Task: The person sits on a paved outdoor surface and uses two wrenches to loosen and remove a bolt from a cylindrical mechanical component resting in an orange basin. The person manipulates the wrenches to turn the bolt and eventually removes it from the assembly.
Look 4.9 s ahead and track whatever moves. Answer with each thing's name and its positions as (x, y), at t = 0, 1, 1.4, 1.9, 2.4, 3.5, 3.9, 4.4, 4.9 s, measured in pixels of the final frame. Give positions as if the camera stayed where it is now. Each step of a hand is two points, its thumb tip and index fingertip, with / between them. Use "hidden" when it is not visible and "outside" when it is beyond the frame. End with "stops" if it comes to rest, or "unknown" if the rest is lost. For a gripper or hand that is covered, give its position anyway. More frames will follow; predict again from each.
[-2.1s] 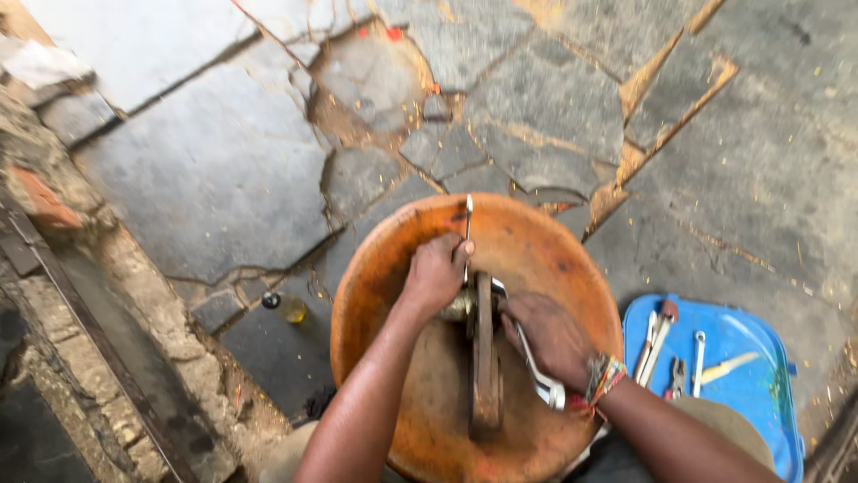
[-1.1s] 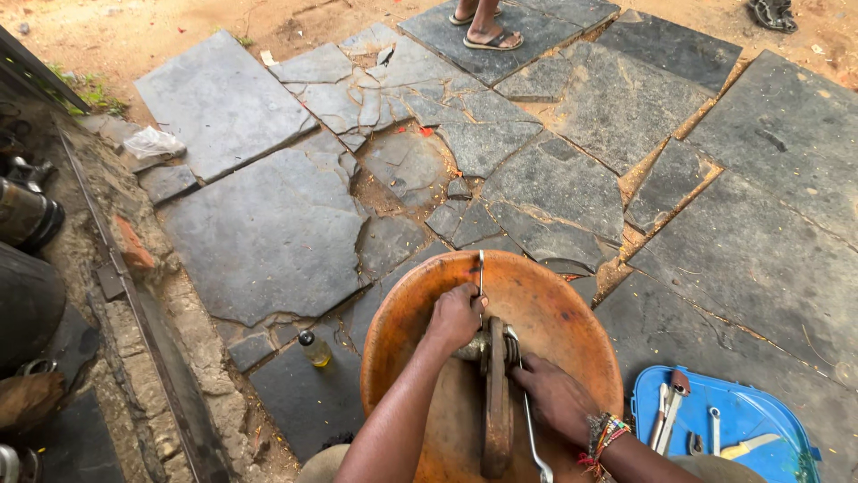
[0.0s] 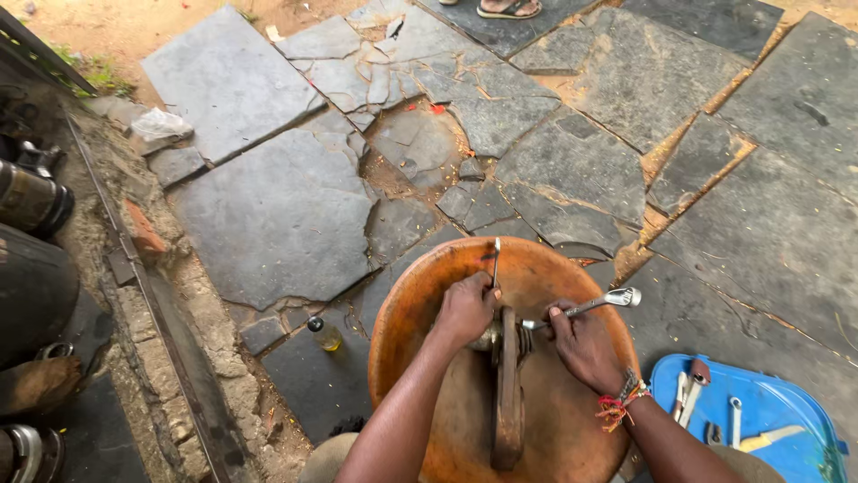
long silver offset ring wrench: (579, 310) (572, 289) (571, 285) (550, 360) (589, 295) (579, 278) (578, 353) (569, 312) (580, 295)
right hand: (555, 307)/(550, 317) (548, 302)/(544, 318) (550, 289)/(547, 302) (531, 344)/(529, 334) (563, 294)/(556, 307) (553, 284)/(549, 300) (553, 337)/(552, 338) (543, 312)/(551, 317) (557, 294)/(558, 311)

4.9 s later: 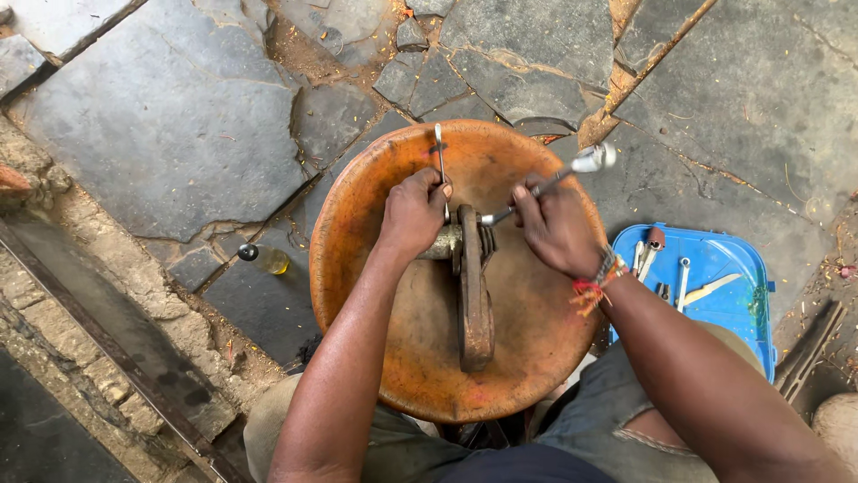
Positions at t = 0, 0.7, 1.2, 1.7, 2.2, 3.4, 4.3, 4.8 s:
long silver offset ring wrench: (544, 186) (549, 232) (545, 178) (563, 200) (543, 182) (527, 229) (532, 179) (531, 187)
small thin silver wrench: (442, 170) (444, 173) (447, 177) (445, 173) (450, 178) (446, 177) (446, 188) (447, 178)
left hand: (448, 189)/(444, 189) (449, 191)/(443, 189) (451, 196)/(448, 194) (448, 191)/(444, 189) (454, 199)/(449, 194) (450, 199)/(447, 196) (452, 208)/(448, 199) (449, 199)/(443, 188)
right hand: (518, 189)/(520, 208) (521, 224)/(526, 223) (520, 182)/(515, 199) (535, 199)/(534, 213) (518, 187)/(516, 204) (504, 222)/(507, 225) (517, 181)/(513, 197) (515, 185)/(520, 200)

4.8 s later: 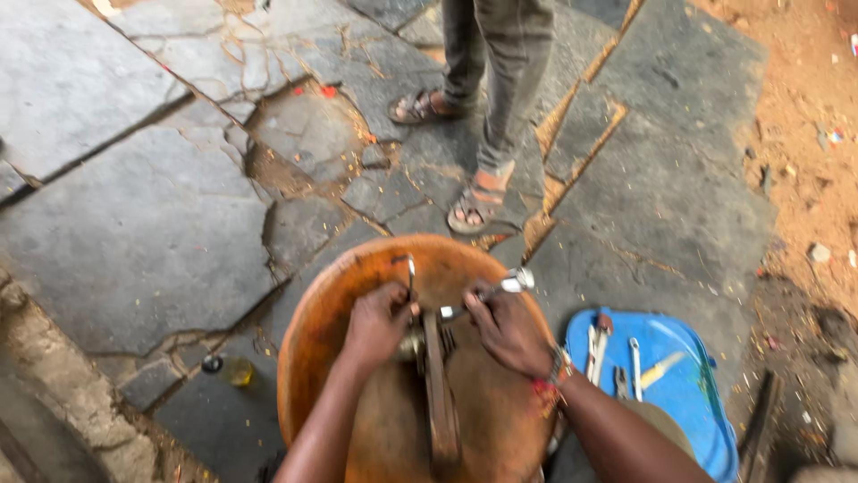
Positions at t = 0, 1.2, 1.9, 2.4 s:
long silver offset ring wrench: (484, 295) (541, 320) (488, 320) (541, 358)
small thin silver wrench: (412, 288) (388, 295) (401, 301) (387, 296)
left hand: (414, 307)/(409, 298) (401, 311)/(392, 305) (409, 316)/(403, 307) (402, 310)/(396, 301)
right hand: (470, 295)/(476, 307) (525, 319)/(517, 330) (475, 326)/(471, 330) (526, 355)/(517, 352)

